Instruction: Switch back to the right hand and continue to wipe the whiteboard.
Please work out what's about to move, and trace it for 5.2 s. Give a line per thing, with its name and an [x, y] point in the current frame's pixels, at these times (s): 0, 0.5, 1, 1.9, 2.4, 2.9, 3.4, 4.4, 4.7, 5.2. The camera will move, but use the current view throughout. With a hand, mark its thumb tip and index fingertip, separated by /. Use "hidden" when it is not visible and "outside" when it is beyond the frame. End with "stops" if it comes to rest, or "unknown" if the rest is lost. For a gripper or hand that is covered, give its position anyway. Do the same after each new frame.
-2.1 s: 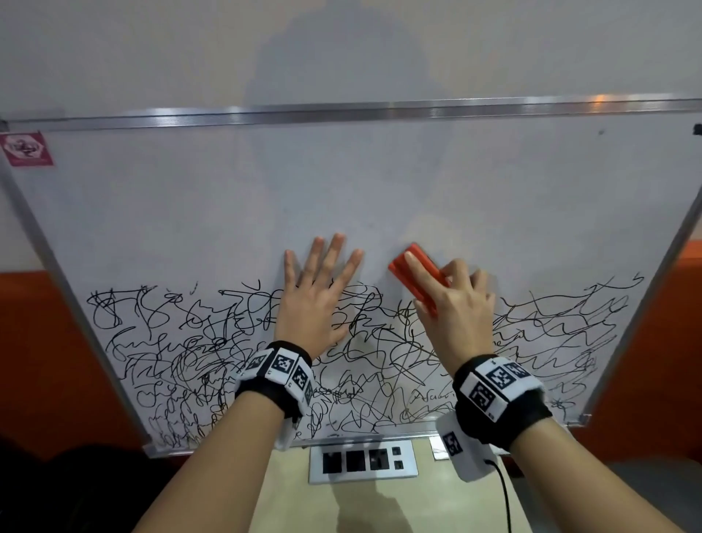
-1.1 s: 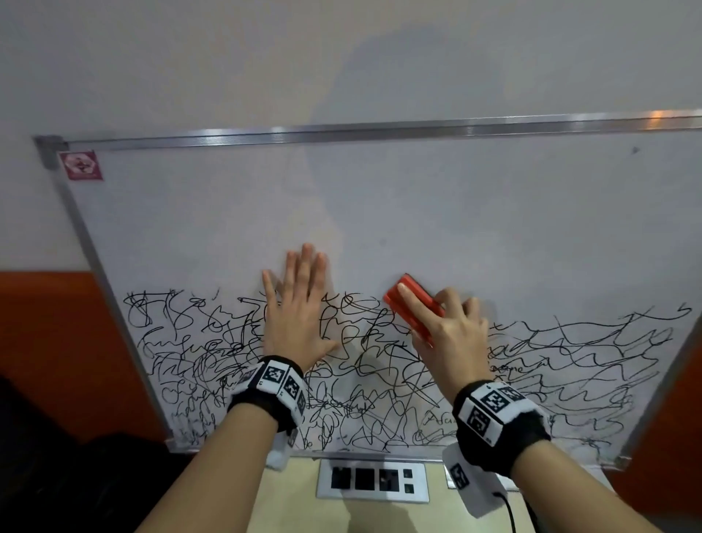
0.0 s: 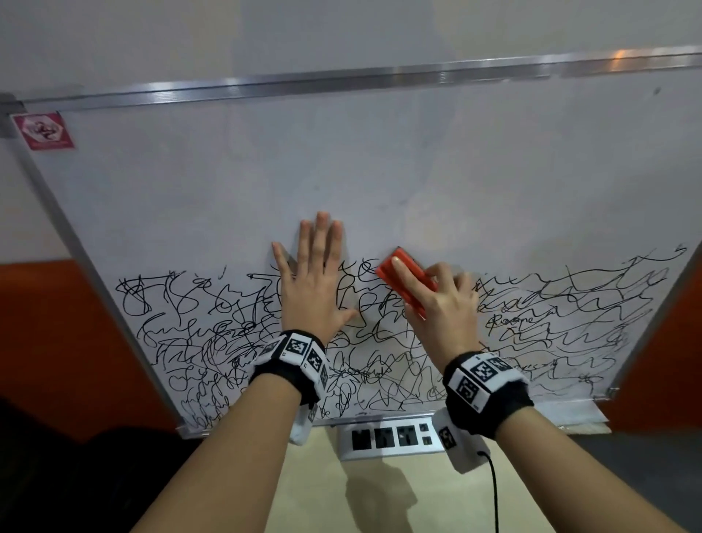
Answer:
orange whiteboard eraser: [409, 281] [422, 283] [397, 272] [391, 288] [390, 276] [366, 278] [355, 271] [339, 276] [339, 289] [311, 268]
left hand: [363, 319]/[329, 223] [362, 317]/[328, 226] [361, 316]/[328, 226] [357, 313]/[328, 229] [320, 310]/[272, 216] [306, 317]/[265, 222] [305, 316]/[265, 223] [300, 316]/[266, 228] [298, 316]/[266, 227] [297, 327]/[270, 230]
right hand: [410, 304]/[402, 260] [423, 303]/[411, 262] [399, 296]/[386, 254] [398, 313]/[372, 272] [396, 303]/[370, 258] [376, 302]/[345, 261] [368, 294]/[335, 256] [343, 301]/[324, 257] [346, 311]/[318, 273] [319, 297]/[290, 252]

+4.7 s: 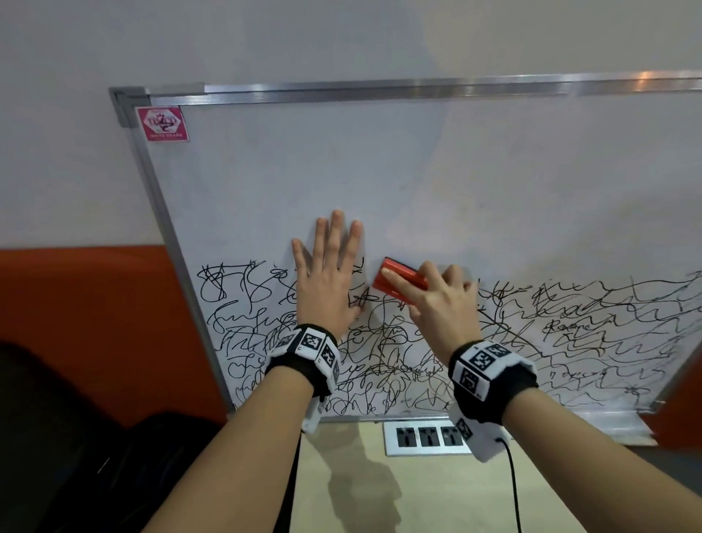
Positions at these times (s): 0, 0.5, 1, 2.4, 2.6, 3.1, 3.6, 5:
orange whiteboard eraser: [408, 286] [385, 264] [389, 287] [353, 295] [354, 279] [347, 297] [330, 274] [267, 281]
left hand: [364, 311]/[347, 223] [364, 320]/[350, 226] [338, 318]/[329, 232] [202, 287]/[167, 272] [182, 295]/[154, 281] [196, 298]/[185, 290] [192, 304]/[186, 299] [195, 301]/[189, 300]
right hand: [412, 308]/[391, 269] [389, 293]/[368, 248] [399, 307]/[366, 271] [364, 311]/[334, 279] [364, 302]/[341, 264] [355, 313]/[327, 282] [341, 294]/[310, 260] [294, 298]/[242, 269]

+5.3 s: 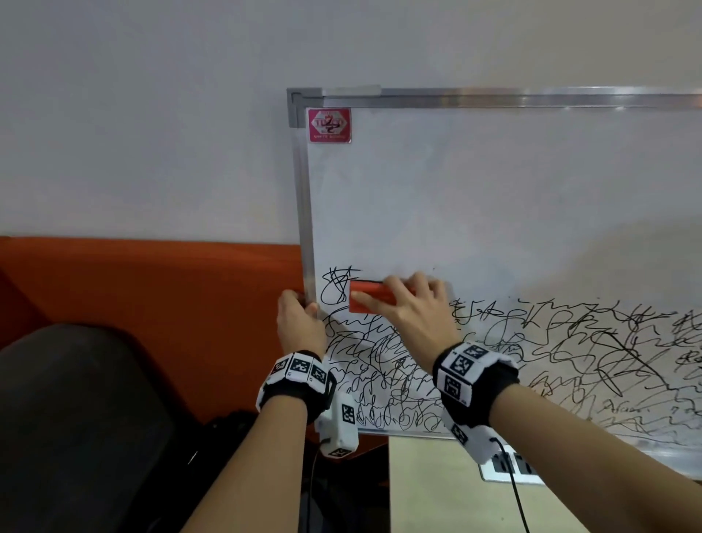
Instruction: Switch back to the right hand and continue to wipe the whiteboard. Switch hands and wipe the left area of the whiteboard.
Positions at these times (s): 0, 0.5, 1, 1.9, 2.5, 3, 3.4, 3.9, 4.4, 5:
orange whiteboard eraser: [381, 297] [355, 282] [346, 284] [362, 298] [341, 285] [436, 266] [409, 297] [373, 321] [358, 323] [356, 327]
left hand: [307, 302]/[302, 300] [306, 308]/[304, 301] [303, 318]/[306, 300] [307, 316]/[305, 300] [303, 316]/[306, 301] [310, 312]/[307, 302] [308, 315]/[306, 304] [308, 313]/[307, 304] [330, 313]/[332, 331] [348, 295]/[333, 318]
right hand: [404, 318]/[359, 289] [379, 303]/[335, 275] [367, 311]/[328, 281] [383, 324]/[339, 295] [358, 312]/[320, 281] [453, 287]/[420, 254] [422, 317]/[393, 284] [379, 340]/[374, 296] [362, 347]/[350, 306] [380, 328]/[359, 291]

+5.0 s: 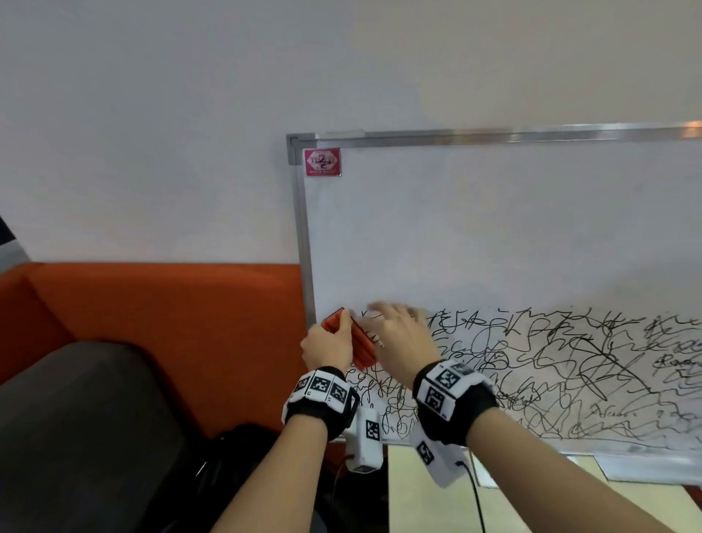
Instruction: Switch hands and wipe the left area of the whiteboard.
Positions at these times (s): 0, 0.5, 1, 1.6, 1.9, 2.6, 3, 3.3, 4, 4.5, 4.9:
orange whiteboard eraser: [351, 337] [348, 341] [337, 345] [326, 352] [346, 367] [354, 350] [355, 342] [365, 337] [365, 359] [364, 359] [357, 372]
left hand: [344, 308]/[331, 330] [362, 324]/[335, 331] [351, 329]/[320, 331] [335, 332]/[310, 338] [346, 341]/[332, 353] [355, 325]/[338, 337] [367, 324]/[343, 329] [383, 325]/[355, 322] [377, 337]/[353, 346] [379, 337]/[352, 348] [365, 347]/[344, 358]
right hand: [373, 337]/[353, 304] [405, 283]/[415, 213] [405, 295]/[415, 212] stops

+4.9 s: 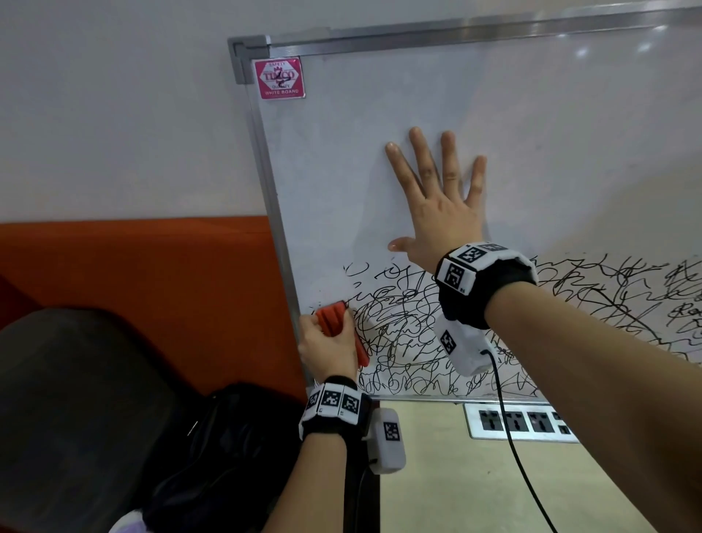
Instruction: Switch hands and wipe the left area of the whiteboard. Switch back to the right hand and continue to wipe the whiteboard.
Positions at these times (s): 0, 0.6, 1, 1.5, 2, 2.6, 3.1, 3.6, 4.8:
orange whiteboard eraser: [341, 332] [330, 297] [343, 284] [353, 308] [363, 305] [370, 293] [379, 284] [381, 306] [410, 276]
left hand: [349, 305]/[327, 318] [347, 276]/[319, 286] [362, 266]/[331, 272] [374, 292]/[342, 293] [384, 289]/[351, 291] [395, 283]/[362, 276] [404, 272]/[372, 269] [387, 279]/[362, 280] [315, 270]/[282, 267]
right hand: [393, 247]/[401, 146] [392, 247]/[401, 145] [392, 246]/[401, 145] [392, 247]/[401, 146] [393, 247]/[401, 146] [393, 248]/[400, 145] [398, 250]/[399, 147] [401, 337]/[392, 270] [427, 286]/[392, 268]

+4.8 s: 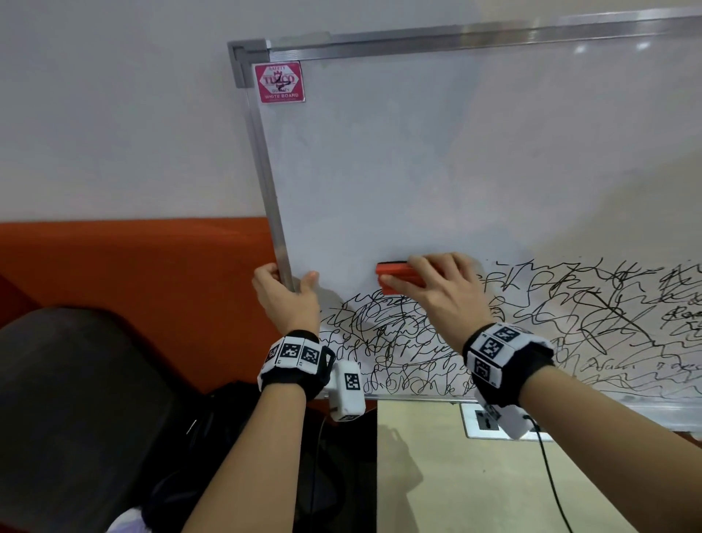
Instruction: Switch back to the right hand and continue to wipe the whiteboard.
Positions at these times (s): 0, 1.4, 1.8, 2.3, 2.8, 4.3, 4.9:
orange whiteboard eraser: [408, 278] [435, 284] [451, 267] [436, 289] [462, 280] [455, 286] [473, 295]
left hand: [314, 271]/[281, 268] [309, 282]/[283, 272] [376, 272]/[357, 216] [378, 267]/[355, 217] [379, 267]/[357, 218] [402, 265]/[387, 212] [400, 267]/[385, 215]
right hand: [425, 288]/[390, 271] [437, 300]/[420, 275] [449, 280]/[438, 258] [432, 300]/[420, 282] [459, 291]/[448, 271] [448, 304]/[451, 274] [464, 308]/[476, 282]

